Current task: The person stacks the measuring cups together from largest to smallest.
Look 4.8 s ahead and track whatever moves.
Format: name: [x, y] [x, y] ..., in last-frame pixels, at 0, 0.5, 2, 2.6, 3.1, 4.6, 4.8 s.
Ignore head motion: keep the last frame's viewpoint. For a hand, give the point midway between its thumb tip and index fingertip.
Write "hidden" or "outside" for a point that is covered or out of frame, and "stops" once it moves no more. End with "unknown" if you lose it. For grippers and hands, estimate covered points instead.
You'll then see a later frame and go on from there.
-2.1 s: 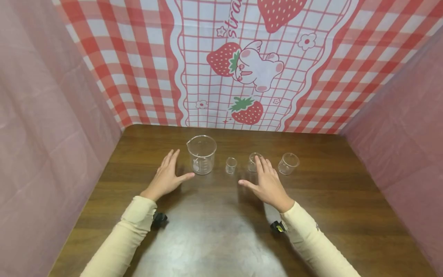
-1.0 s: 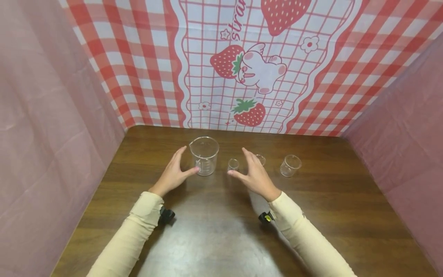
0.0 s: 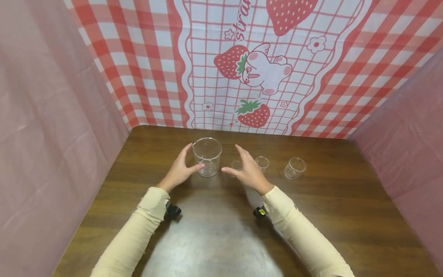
large clear glass beaker: [207, 157] [207, 157] [207, 157] [206, 157] [208, 156] [233, 181] [234, 184]
left hand: [202, 154] [203, 151] [208, 153] [207, 153] [209, 152] [234, 177] [236, 181]
right hand: [234, 156] [228, 154] [216, 154] [215, 154] [218, 154] [244, 180] [246, 183]

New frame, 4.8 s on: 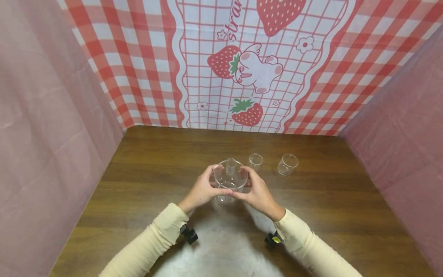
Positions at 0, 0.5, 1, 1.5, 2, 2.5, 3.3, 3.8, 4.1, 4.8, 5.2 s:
right hand: [240, 179] [240, 183] [240, 185] [241, 186] [241, 187] [245, 187] [267, 159] [279, 150] [285, 149] [292, 157] [292, 159]

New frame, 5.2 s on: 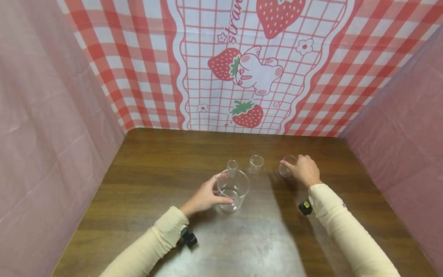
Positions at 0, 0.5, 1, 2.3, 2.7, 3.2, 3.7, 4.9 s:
medium clear glass beaker: [288, 166] [288, 166] [287, 165] [286, 158] [284, 154] [280, 153] [271, 155] [248, 162]
right hand: [293, 161] [292, 165] [291, 164] [290, 152] [289, 148] [284, 147] [275, 150] [252, 158]

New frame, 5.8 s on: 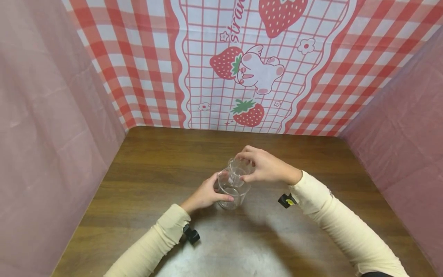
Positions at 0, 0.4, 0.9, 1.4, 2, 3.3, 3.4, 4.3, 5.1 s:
medium clear glass beaker: [239, 171] [238, 174] [236, 178] [234, 181] [232, 184] [230, 187] [229, 187] [229, 191] [230, 192]
right hand: [242, 168] [240, 172] [238, 175] [237, 178] [233, 182] [231, 185] stops

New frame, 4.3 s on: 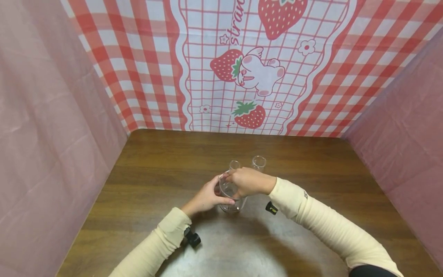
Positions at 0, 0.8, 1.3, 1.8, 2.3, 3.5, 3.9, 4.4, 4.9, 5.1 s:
right hand: [232, 191] [231, 189] [229, 182] [231, 178] [234, 172] [248, 159] [251, 157] [256, 155] [262, 155] [264, 155]

